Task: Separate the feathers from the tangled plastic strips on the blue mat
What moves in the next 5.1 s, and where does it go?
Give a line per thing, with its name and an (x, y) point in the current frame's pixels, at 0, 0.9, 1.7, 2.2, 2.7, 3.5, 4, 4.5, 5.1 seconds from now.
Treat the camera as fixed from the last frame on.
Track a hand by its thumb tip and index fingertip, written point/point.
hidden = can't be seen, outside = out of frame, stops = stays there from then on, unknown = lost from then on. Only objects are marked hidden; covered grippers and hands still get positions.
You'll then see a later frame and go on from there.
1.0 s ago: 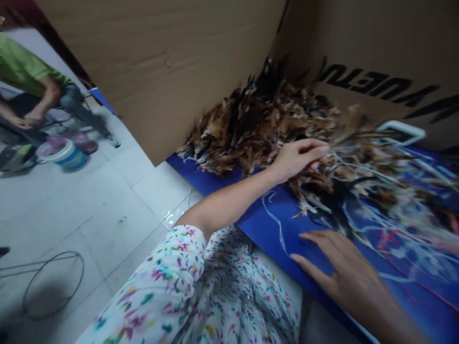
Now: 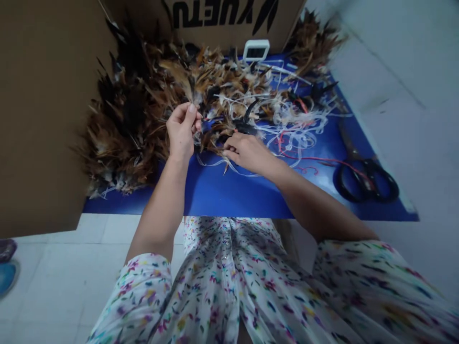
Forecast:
brown feather bunch: (184, 86) (202, 98) (198, 97) (203, 94) (200, 109) (199, 111) (202, 108) (197, 104) (201, 109)
left hand: (197, 96)/(195, 107) (213, 109)/(209, 118) (207, 108)/(206, 115) (214, 106)/(210, 117) (212, 119)/(208, 129) (212, 121)/(208, 130) (213, 120)/(210, 128) (207, 119)/(209, 125) (214, 117)/(212, 125)
right hand: (227, 152)/(224, 152) (234, 143)/(232, 138) (231, 151)/(233, 151) (232, 145)/(234, 148) (233, 140)/(237, 131) (232, 139)/(236, 131) (233, 143)/(232, 134) (237, 135)/(241, 129) (241, 132)/(245, 125)

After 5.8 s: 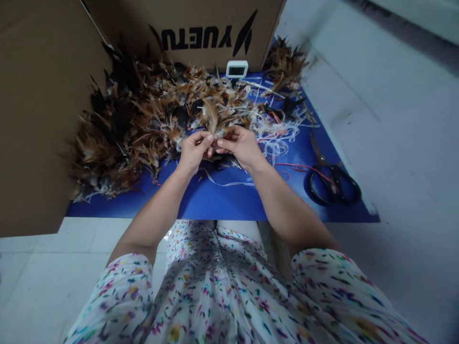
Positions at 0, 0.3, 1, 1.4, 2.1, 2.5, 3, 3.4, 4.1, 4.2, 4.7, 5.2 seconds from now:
brown feather bunch: (211, 118) (207, 118) (204, 119) (210, 120) (219, 122) (220, 121) (219, 121) (217, 121) (212, 117) (212, 116) (199, 110) (190, 102)
left hand: (217, 134)/(211, 140) (212, 131)/(210, 140) (209, 129)/(205, 138) (214, 133)/(210, 143) (217, 136)/(214, 146) (217, 137)/(215, 145) (217, 135)/(214, 145) (217, 137)/(214, 145) (214, 135)/(212, 141) (213, 135)/(212, 141) (201, 125)/(200, 132) (192, 119)/(195, 126)
right hand: (214, 141)/(221, 134) (214, 134)/(217, 144) (207, 144)/(217, 149) (215, 132)/(223, 131) (216, 132)/(221, 134) (215, 133)/(221, 135) (216, 135)/(220, 135) (215, 136)/(217, 136) (226, 121)/(228, 125) (229, 119)/(230, 124) (231, 124)/(233, 126) (253, 179)/(249, 178)

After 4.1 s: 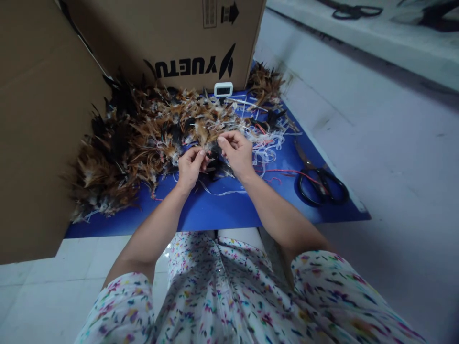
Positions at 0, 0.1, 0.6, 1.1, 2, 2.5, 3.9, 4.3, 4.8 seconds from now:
brown feather bunch: (204, 134) (203, 133) (192, 129) (183, 123) (148, 113) (152, 113) (186, 125) (205, 134) (213, 140)
long white plastic strip: (217, 194) (217, 194) (217, 194) (217, 194) (212, 187) (217, 203) (229, 213) stops
short white plastic strip: hidden hidden hidden hidden hidden hidden (247, 154) (216, 157) (213, 161)
left hand: (207, 150)/(206, 154) (206, 150)/(205, 155) (194, 142)/(194, 148) (186, 136)/(189, 142) (154, 129)/(163, 133) (158, 127)/(163, 135) (195, 139)/(191, 147) (212, 152)/(208, 156) (215, 156)/(211, 161)
right hand: (216, 137)/(219, 140) (218, 135)/(220, 139) (221, 139)/(224, 140) (247, 187)/(244, 186) (216, 189)/(216, 192) (222, 205)/(219, 208) (252, 155)/(250, 157) (220, 157)/(221, 158) (213, 162)/(217, 164)

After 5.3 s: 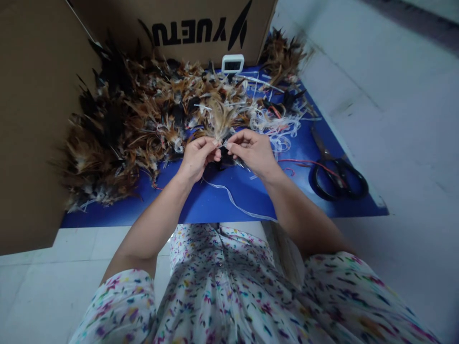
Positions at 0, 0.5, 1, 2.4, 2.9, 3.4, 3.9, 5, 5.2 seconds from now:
brown feather bunch: (220, 119) (223, 125) (218, 121) (224, 125) (214, 120) (218, 122) (224, 125) (230, 147) (245, 148)
short white plastic strip: (222, 145) (225, 147) (222, 144) (229, 144) (229, 138) (224, 144) (223, 146) (222, 145) (228, 149)
left hand: (221, 140)/(219, 146) (222, 142)/(219, 149) (221, 140)/(218, 146) (226, 146)/(222, 149) (217, 140)/(214, 144) (220, 141)/(219, 146) (224, 143)/(220, 148) (222, 153)/(224, 158) (226, 154)/(226, 158)
right hand: (223, 146)/(228, 144) (225, 149)/(229, 142) (222, 147)/(227, 142) (231, 136)/(236, 134) (239, 130)/(244, 128) (229, 145)/(227, 135) (228, 145)/(227, 149) (226, 140)/(226, 150) (220, 137)/(229, 136)

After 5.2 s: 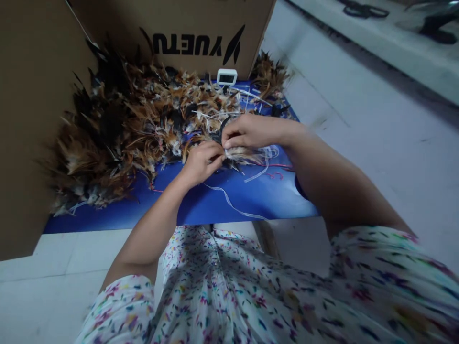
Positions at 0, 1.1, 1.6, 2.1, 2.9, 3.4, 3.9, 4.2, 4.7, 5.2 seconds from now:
brown feather bunch: (242, 153) (231, 135) (237, 130) (232, 134) (231, 138) (227, 147) (226, 150) (227, 149) (229, 160) (227, 162)
short white plastic strip: (227, 153) (219, 145) (222, 147) (221, 148) (223, 148) (223, 151) (222, 151) (223, 152) (225, 155) (224, 157)
left hand: (226, 157)/(225, 162) (219, 148)/(217, 153) (220, 141)/(215, 142) (222, 145)/(216, 147) (222, 143)/(214, 147) (223, 143)/(213, 147) (228, 147)/(216, 148) (229, 148)/(215, 149) (235, 155)/(223, 154) (236, 156)/(222, 157)
right hand: (220, 142)/(228, 141) (219, 143)/(222, 147) (224, 144)/(231, 147) (218, 145)/(229, 150) (216, 148)/(228, 151) (220, 149)/(225, 151) (229, 150)/(226, 154) (229, 148)/(227, 152) (227, 150)/(225, 155) (224, 153)/(221, 156)

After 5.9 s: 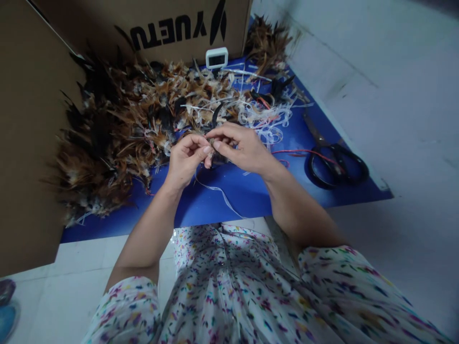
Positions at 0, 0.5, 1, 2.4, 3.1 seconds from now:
left hand: (214, 148)/(207, 147) (217, 148)/(206, 147) (215, 146)/(203, 148) (212, 146)/(196, 142) (212, 145)/(195, 141)
right hand: (214, 144)/(206, 142) (215, 142)/(215, 146) (214, 149)/(213, 153) (214, 147)/(212, 146) (213, 146)/(211, 150)

